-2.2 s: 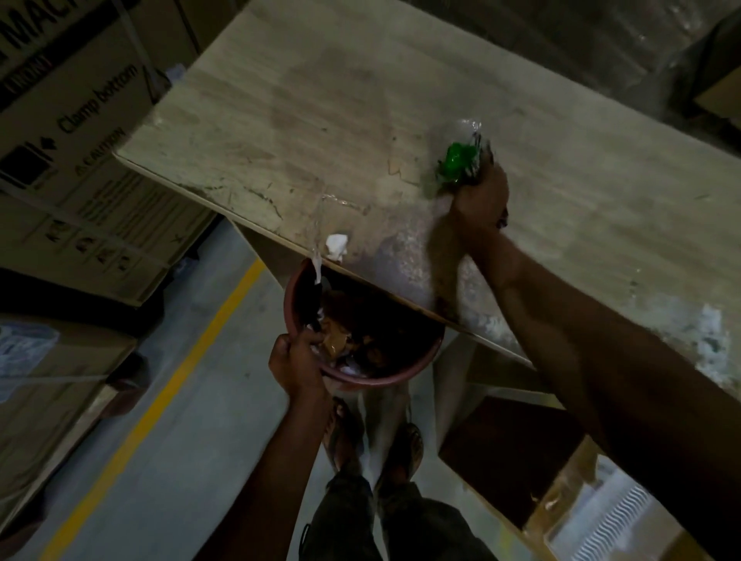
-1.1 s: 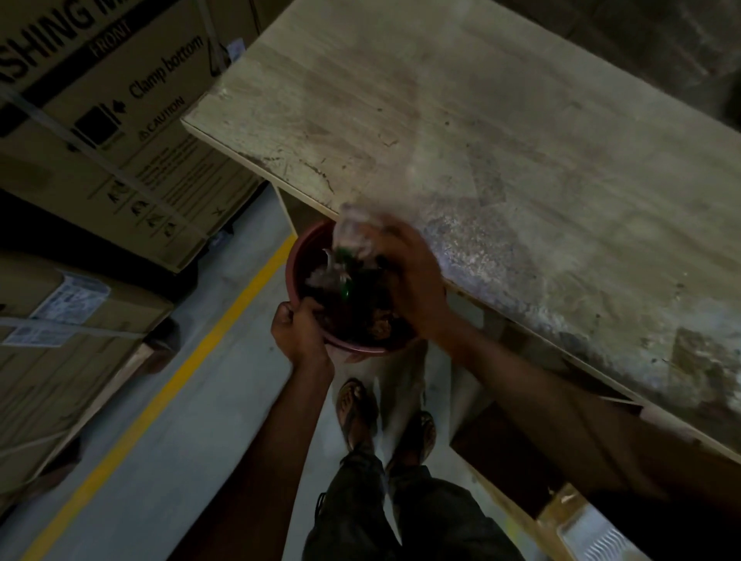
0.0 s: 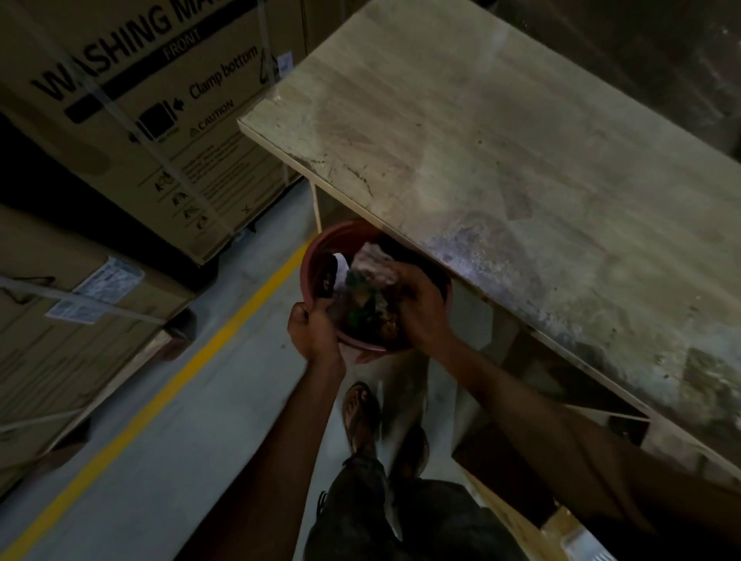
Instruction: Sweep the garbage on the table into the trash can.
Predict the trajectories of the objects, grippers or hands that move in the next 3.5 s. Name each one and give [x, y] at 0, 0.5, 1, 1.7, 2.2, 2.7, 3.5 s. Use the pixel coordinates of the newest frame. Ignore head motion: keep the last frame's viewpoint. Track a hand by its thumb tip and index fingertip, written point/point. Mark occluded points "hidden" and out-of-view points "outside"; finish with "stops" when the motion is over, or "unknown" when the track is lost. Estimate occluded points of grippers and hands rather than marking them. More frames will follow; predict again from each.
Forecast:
red plastic trash can: [373, 287] [407, 357] [378, 387] [327, 363] [399, 311] [362, 260] [334, 240]
checkered rag: [375, 266] [390, 363] [388, 379] [352, 355] [550, 259] [405, 180] [374, 19]
green and clear plastic wrapper: [361, 308] hidden hidden hidden [399, 340] hidden hidden
left hand: [329, 304]/[319, 317] [356, 350]/[339, 384] [317, 397]/[305, 416] [276, 366]/[262, 385] [352, 313]/[340, 321] [320, 262]/[308, 272] [296, 232]/[286, 233]
right hand: [397, 286]/[386, 274] [389, 352]/[385, 341] [392, 375]/[387, 357] [360, 347]/[357, 330] [524, 260]/[536, 231] [414, 201]/[407, 174] [363, 36]/[363, 9]

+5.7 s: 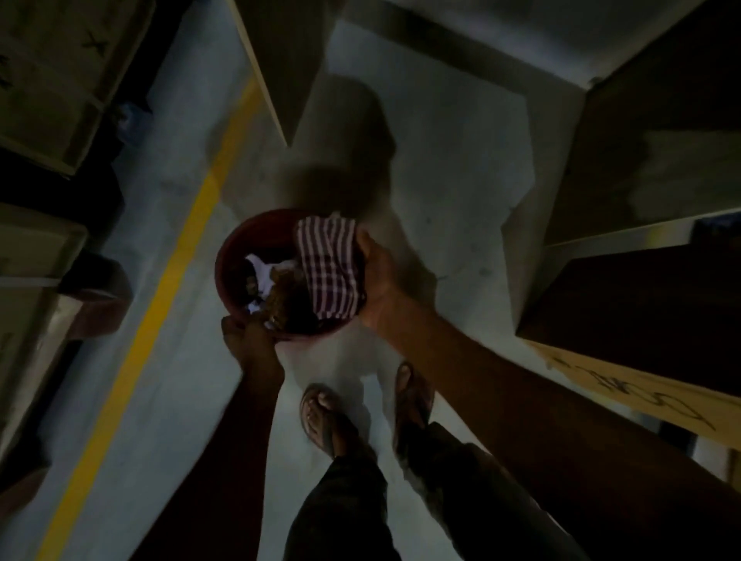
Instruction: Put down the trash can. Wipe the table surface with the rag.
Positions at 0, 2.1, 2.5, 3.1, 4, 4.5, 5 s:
red plastic trash can: [289, 275] [294, 74] stops
checkered rag: [329, 266] hidden hidden [396, 162] hidden outside outside

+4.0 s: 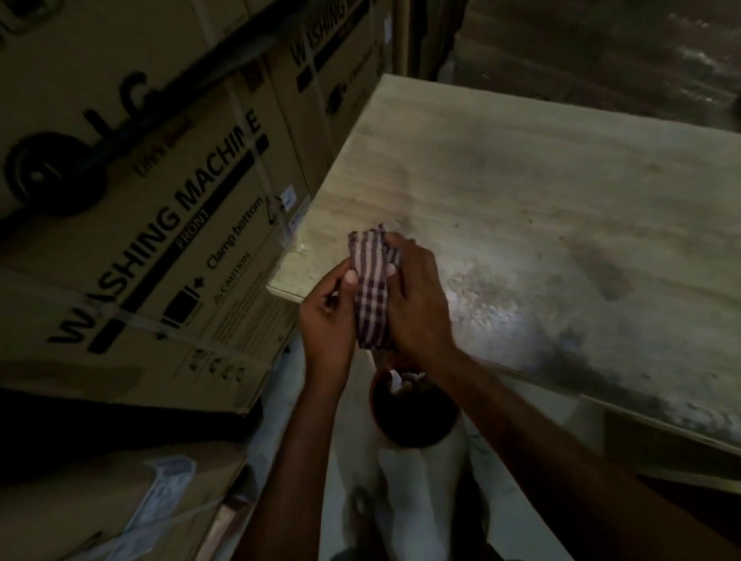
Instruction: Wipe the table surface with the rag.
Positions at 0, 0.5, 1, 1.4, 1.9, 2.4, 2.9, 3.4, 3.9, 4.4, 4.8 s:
checkered rag: [374, 286] [298, 251] [426, 204] [394, 150] [414, 115] [467, 83] [447, 107] [517, 130] [449, 166] [565, 184] [514, 199]
left hand: [349, 273]/[351, 262] [272, 244]/[272, 239] [320, 183]/[321, 174] [309, 180]/[306, 175] [341, 106]/[344, 117] [369, 117]/[364, 117] [400, 108]/[407, 90] [398, 107]/[409, 88] [413, 123]/[426, 106] [398, 172]/[413, 160] [401, 175]/[417, 162]
right hand: [395, 260]/[390, 235] [299, 246]/[332, 219] [402, 212]/[413, 184] [386, 171]/[388, 129] [387, 126]/[387, 101] [439, 80]/[451, 67] [441, 111]/[454, 87] [489, 125]/[518, 113] [443, 167]/[464, 144] [523, 181]/[553, 168] [477, 197]/[504, 180]

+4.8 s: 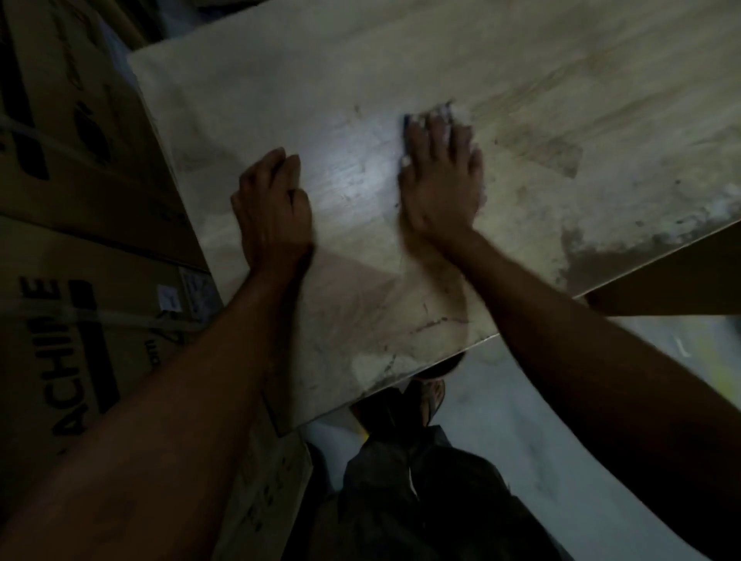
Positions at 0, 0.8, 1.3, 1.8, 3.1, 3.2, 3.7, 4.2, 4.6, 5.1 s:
checkered rag: [441, 141] [445, 268] [455, 285] [561, 102] [381, 21] outside [423, 2] outside outside [469, 85]
left hand: [294, 195]/[293, 163] [314, 233]/[313, 204] [380, 230]/[369, 202] [382, 231]/[372, 201] [352, 58]/[346, 57] [352, 59]/[346, 53] [354, 71]/[350, 61] [401, 59]/[399, 50] [403, 44]/[392, 51] [415, 117]/[408, 95]
right hand: [402, 166]/[411, 123] [423, 297]/[426, 251] [462, 300]/[446, 256] [527, 123]/[538, 82] [378, 22]/outside outside [422, 18]/outside outside [499, 5]/outside [475, 110]/[463, 70]

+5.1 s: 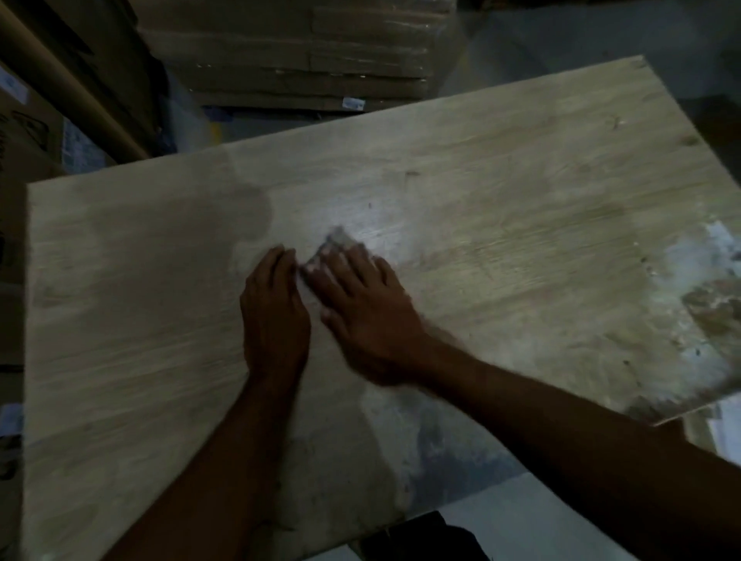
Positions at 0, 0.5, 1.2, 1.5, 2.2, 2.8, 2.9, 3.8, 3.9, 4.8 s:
checkered rag: [343, 261] [446, 241] [432, 337] [403, 409] [443, 442] [530, 261] [461, 303] [445, 130] [358, 162] [503, 132]
left hand: [289, 282]/[288, 258] [287, 289]/[287, 258] [305, 366]/[305, 331] [311, 380]/[310, 344] [392, 363]/[393, 327] [400, 304]/[387, 310] [397, 303]/[387, 311] [352, 183]/[348, 201] [348, 184]/[345, 203] [355, 189]/[348, 201]
right hand: [346, 286]/[339, 246] [413, 258]/[427, 218] [420, 355]/[429, 307] [395, 459]/[383, 402] [463, 451]/[452, 401] [482, 309]/[484, 264] [456, 352]/[435, 311] [397, 166]/[394, 133] [364, 195]/[346, 166] [472, 156]/[478, 129]

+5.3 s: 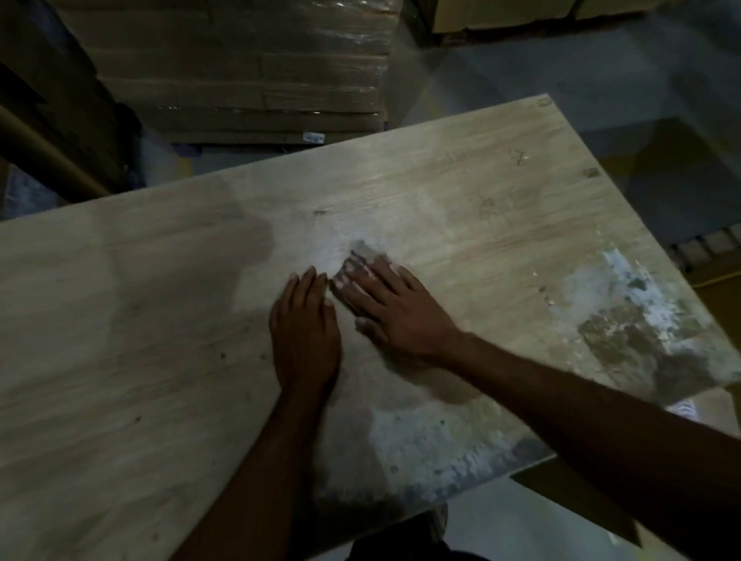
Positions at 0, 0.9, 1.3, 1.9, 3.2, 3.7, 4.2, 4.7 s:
checkered rag: [367, 272] [450, 263] [459, 317] [444, 453] [555, 309] [570, 377] [701, 320] [556, 324]
left hand: [325, 308]/[323, 283] [326, 376]/[317, 345] [323, 378]/[319, 356] [378, 421]/[370, 378] [437, 377]/[425, 345] [535, 380]/[514, 348] [556, 373]/[540, 345] [460, 347]/[471, 332]
right hand: [365, 305]/[356, 266] [419, 292]/[427, 254] [419, 357]/[425, 313] [454, 490]/[437, 442] [541, 335]/[546, 293] [597, 400]/[575, 362] [675, 336]/[687, 297] [540, 374]/[527, 332]

